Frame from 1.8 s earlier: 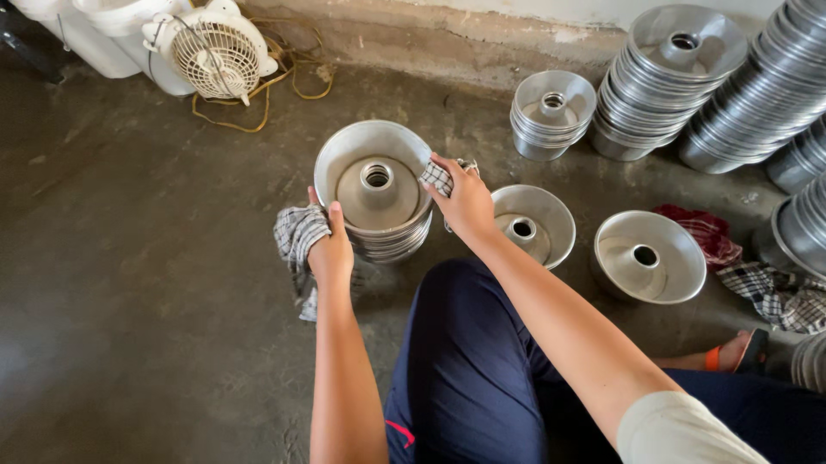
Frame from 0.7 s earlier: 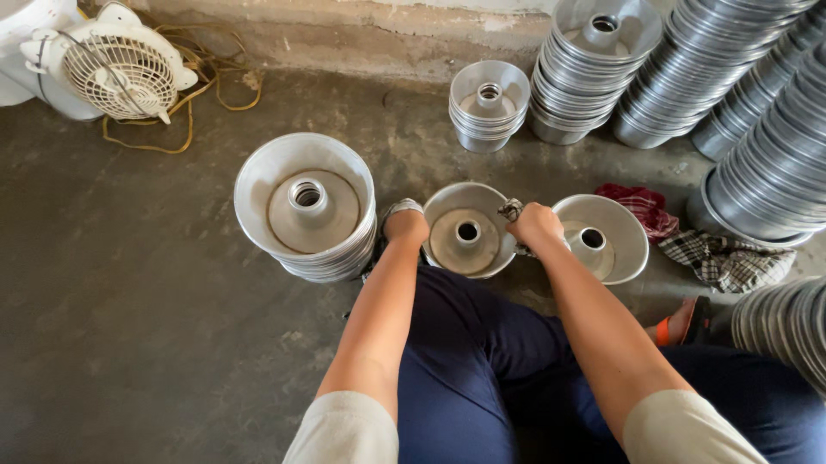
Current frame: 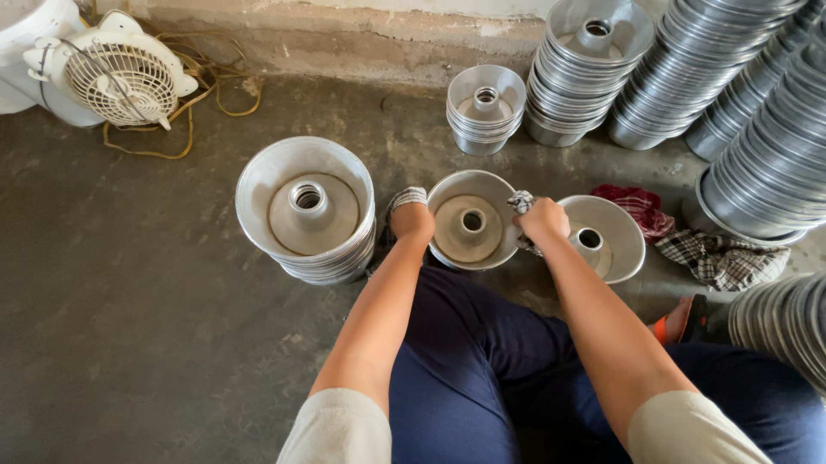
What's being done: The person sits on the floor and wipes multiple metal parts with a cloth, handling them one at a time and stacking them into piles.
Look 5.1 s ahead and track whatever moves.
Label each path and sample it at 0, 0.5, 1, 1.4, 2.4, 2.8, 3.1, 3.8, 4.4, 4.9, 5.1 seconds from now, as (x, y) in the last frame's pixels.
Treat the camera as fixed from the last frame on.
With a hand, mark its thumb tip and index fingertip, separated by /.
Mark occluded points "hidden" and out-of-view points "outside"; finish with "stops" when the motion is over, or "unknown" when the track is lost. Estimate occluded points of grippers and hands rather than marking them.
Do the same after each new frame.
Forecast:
aluminium tube cake pan: (472, 220) (468, 219) (472, 207) (503, 193) (591, 209) (589, 211) (623, 207) (580, 222) (582, 243) (594, 248) (572, 223)
grey-and-white checked cloth: (404, 204) (406, 210) (410, 202) (421, 210) (488, 242) (487, 242) (491, 234) (505, 223) (539, 220) (549, 217) (517, 211)
black-and-white checked cloth: (521, 208) (523, 218) (523, 222) (573, 198) (659, 245) (656, 247) (682, 252) (696, 243) (624, 222) (607, 278) (584, 274)
left hand: (421, 208)/(420, 211) (428, 215)/(419, 199) (429, 213)/(425, 212) (451, 193)/(441, 200) (541, 220)/(544, 218) (536, 230)/(543, 220) (531, 231)/(523, 232) (528, 206)/(537, 210) (597, 243)/(589, 222) (597, 246)/(584, 201) (570, 222)/(559, 208)
right hand: (515, 220)/(528, 208) (507, 226)/(528, 222) (518, 217)/(520, 202) (554, 204)/(558, 188) (642, 252)/(653, 240) (637, 254)/(650, 240) (670, 248)/(692, 239) (684, 229)/(704, 222) (562, 262)/(558, 245) (605, 227)/(587, 245) (591, 248)/(563, 251)

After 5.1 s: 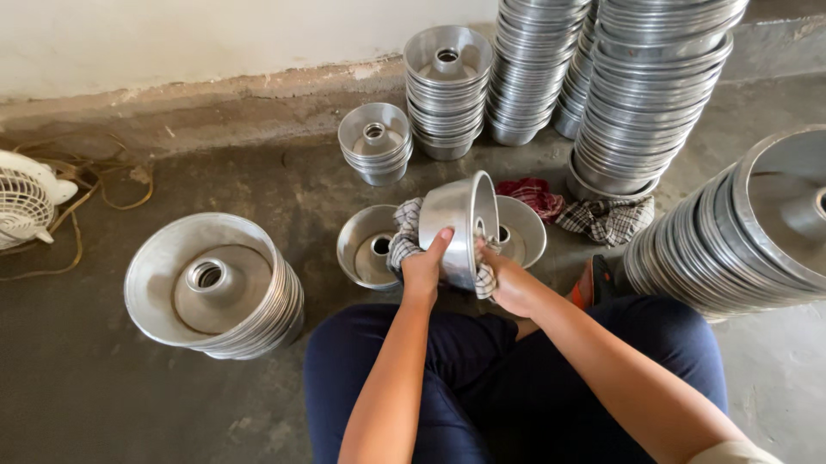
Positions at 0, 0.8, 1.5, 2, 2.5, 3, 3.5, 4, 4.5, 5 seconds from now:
aluminium tube cake pan: (458, 231) (483, 239) (471, 239) (469, 246) (482, 242) (482, 244) (471, 246) (476, 246) (477, 245) (486, 247)
grey-and-white checked cloth: (405, 232) (429, 236) (415, 240) (421, 246) (430, 243) (428, 242) (420, 241) (424, 237) (424, 234) (429, 239)
black-and-white checked cloth: (485, 272) (517, 256) hidden hidden hidden (502, 227) hidden hidden hidden hidden
left hand: (451, 232)/(442, 220) (477, 252)/(469, 230) (440, 234)/(449, 233) (461, 241)/(454, 262) (475, 245)/(461, 232) (478, 250)/(473, 229) (460, 237)/(461, 241) (468, 244)/(461, 237) (473, 244)/(464, 231) (481, 250)/(472, 240)
right hand: (484, 247)/(463, 256) (494, 210)/(478, 217) (446, 260)/(446, 248) (463, 236)/(453, 238) (480, 206)/(468, 211) (486, 206)/(476, 213) (480, 215)/(469, 225) (481, 216)/(472, 219) (480, 221)/(473, 224) (480, 235)/(474, 232)

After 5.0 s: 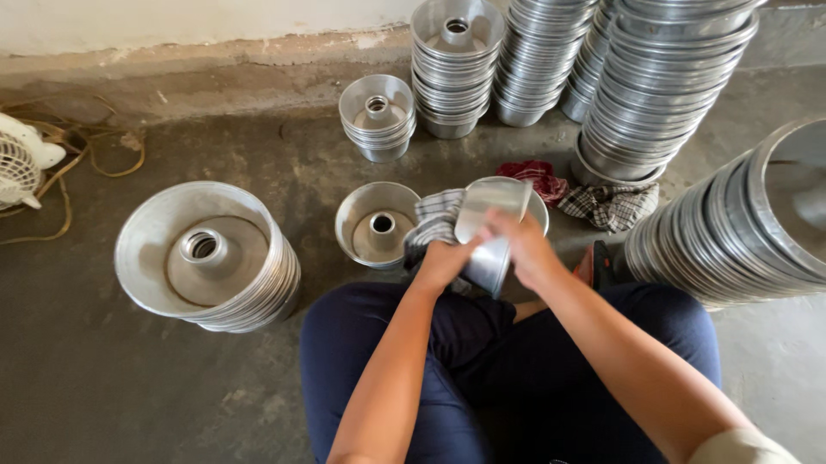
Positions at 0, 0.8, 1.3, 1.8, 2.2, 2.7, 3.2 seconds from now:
aluminium tube cake pan: (492, 232) (485, 215) (476, 214) (456, 211) (485, 236) (457, 218) (460, 226)
grey-and-white checked cloth: (434, 222) (423, 259) (403, 242) (404, 229) (422, 233) (399, 246) (399, 235)
black-and-white checked cloth: hidden (574, 201) (563, 207) (476, 220) (518, 195) (508, 223) (496, 212)
left hand: (486, 235)/(478, 225) (408, 196)/(441, 198) (411, 213)/(433, 205) (432, 219)/(446, 224) (457, 221)/(449, 233) (431, 219)/(449, 223) (421, 219)/(431, 216)
right hand: (487, 220)/(479, 217) (546, 182)/(522, 189) (534, 224)/(541, 202) (449, 241)/(449, 225) (518, 174)/(506, 177) (467, 249)/(463, 216) (503, 231)/(495, 212)

